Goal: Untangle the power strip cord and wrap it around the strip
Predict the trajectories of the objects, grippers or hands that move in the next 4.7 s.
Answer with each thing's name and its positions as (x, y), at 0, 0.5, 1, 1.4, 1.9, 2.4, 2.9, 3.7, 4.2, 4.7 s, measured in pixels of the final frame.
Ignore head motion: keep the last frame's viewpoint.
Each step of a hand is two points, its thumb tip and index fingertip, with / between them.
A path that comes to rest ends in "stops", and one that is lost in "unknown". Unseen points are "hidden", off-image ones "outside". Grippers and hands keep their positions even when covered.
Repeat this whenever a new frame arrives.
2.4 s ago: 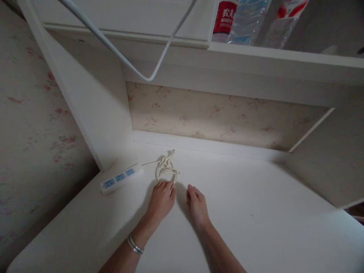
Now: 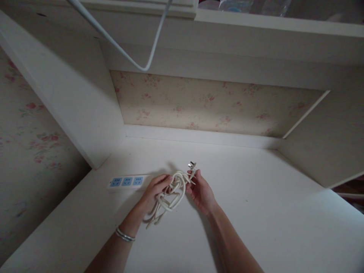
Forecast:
white power strip with cord: (172, 191) (167, 191) (170, 193) (173, 193) (173, 199) (170, 201) (170, 201) (169, 202) (174, 203) (173, 203)
left hand: (174, 178)/(175, 182) (170, 173)/(174, 177) (172, 175)/(174, 179) (169, 174)/(170, 173) (178, 187)/(180, 178) (173, 185)/(174, 181) (174, 182)/(172, 172) (175, 183)/(170, 168) (175, 184)/(177, 176) (171, 180)/(175, 179)
right hand: (197, 170)/(187, 173) (187, 181)/(193, 166) (185, 180)/(189, 170) (186, 178)/(185, 175) (180, 182)/(175, 179) (179, 184)/(181, 185) (179, 184)/(180, 185) (176, 185)/(172, 185) (179, 182)/(176, 185) (176, 186)/(177, 190)

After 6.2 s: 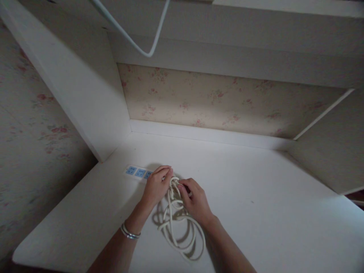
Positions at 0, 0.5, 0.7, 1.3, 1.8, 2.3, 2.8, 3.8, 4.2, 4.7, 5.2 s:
white power strip with cord: (173, 199) (174, 201) (174, 201) (170, 197) (167, 195) (169, 194) (180, 197) (184, 198) stops
left hand: (172, 171)/(175, 174) (177, 176)/(180, 176) (175, 175)/(178, 178) (170, 169)/(168, 166) (170, 168)/(168, 166) (169, 168)/(168, 166) (175, 174)/(176, 171) (183, 186)/(185, 175) (183, 185)/(188, 175) (183, 184)/(189, 175) (186, 186)/(189, 175)
right hand: (181, 188)/(178, 186) (182, 186)/(178, 184) (182, 186)/(179, 188) (183, 185)/(181, 188) (186, 181)/(185, 182) (187, 179)/(184, 180) (200, 170)/(196, 174) (200, 169)/(195, 168) (198, 170)/(196, 170) (199, 170)/(193, 169) (191, 174)/(186, 175)

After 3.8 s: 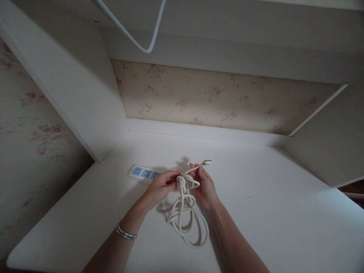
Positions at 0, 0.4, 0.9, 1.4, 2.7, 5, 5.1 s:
white power strip with cord: (184, 196) (183, 196) (184, 195) (185, 197) (182, 181) (180, 188) (180, 188)
left hand: (182, 184)/(184, 173) (182, 183)/(187, 173) (182, 182)/(188, 173) (185, 184)/(188, 173) (175, 170)/(175, 164) (178, 172)/(182, 171) (179, 172)/(182, 171)
right hand: (199, 166)/(194, 165) (197, 168)/(195, 167) (198, 168)/(192, 167) (190, 172)/(185, 173) (186, 181)/(186, 165) unknown

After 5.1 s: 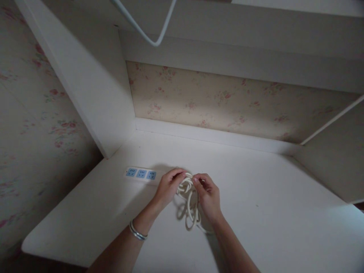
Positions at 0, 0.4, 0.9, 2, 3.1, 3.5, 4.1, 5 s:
white power strip with cord: (187, 190) (187, 191) (187, 192) (184, 194) (179, 196) (180, 196) (179, 196) (186, 194)
right hand: (195, 179)/(193, 179) (193, 180)/(189, 178) (196, 178)/(192, 179) (205, 174)/(202, 178) (217, 169)/(213, 172) (215, 169)/(212, 170) (204, 171)/(198, 176) (209, 171)/(206, 173)

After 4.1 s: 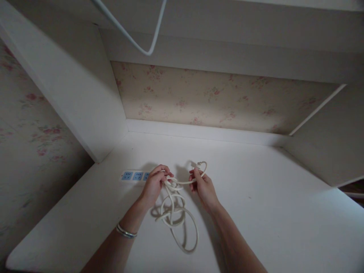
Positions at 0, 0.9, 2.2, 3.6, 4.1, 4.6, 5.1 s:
white power strip with cord: (172, 196) (179, 193) (183, 192) (181, 192) (185, 192) stops
left hand: (167, 178)/(169, 173) (174, 172)/(178, 176) (177, 175)/(180, 171) (166, 169)/(167, 167) (163, 169)/(165, 164) (168, 169)/(168, 164) (169, 169)/(169, 164)
right hand: (196, 168)/(191, 173) (201, 168)/(198, 170) (188, 175)/(185, 173) (186, 176)/(183, 179) (200, 165)/(189, 166) (192, 172)/(188, 168) (189, 177)/(188, 171)

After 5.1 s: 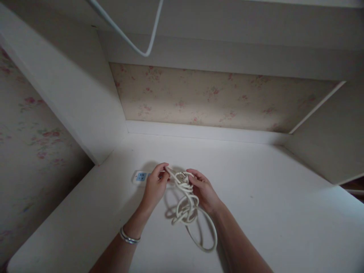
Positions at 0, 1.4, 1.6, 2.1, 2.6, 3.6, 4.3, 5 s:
white power strip with cord: (185, 194) (188, 194) (189, 194) (189, 195) (189, 195) (169, 194) (168, 194) (165, 192)
left hand: (169, 170)/(169, 165) (184, 184)/(179, 163) (184, 185)/(185, 171) (182, 182)/(184, 179) (183, 187)/(189, 183) (171, 171)/(171, 170) (177, 174)/(173, 176) (166, 167)/(167, 169)
right hand: (190, 177)/(188, 172) (192, 178)/(187, 175) (195, 175)/(190, 172) (200, 173)/(201, 176) (210, 169)/(213, 175) (209, 165)/(204, 168) (230, 165)/(230, 160) (209, 200)/(195, 172)

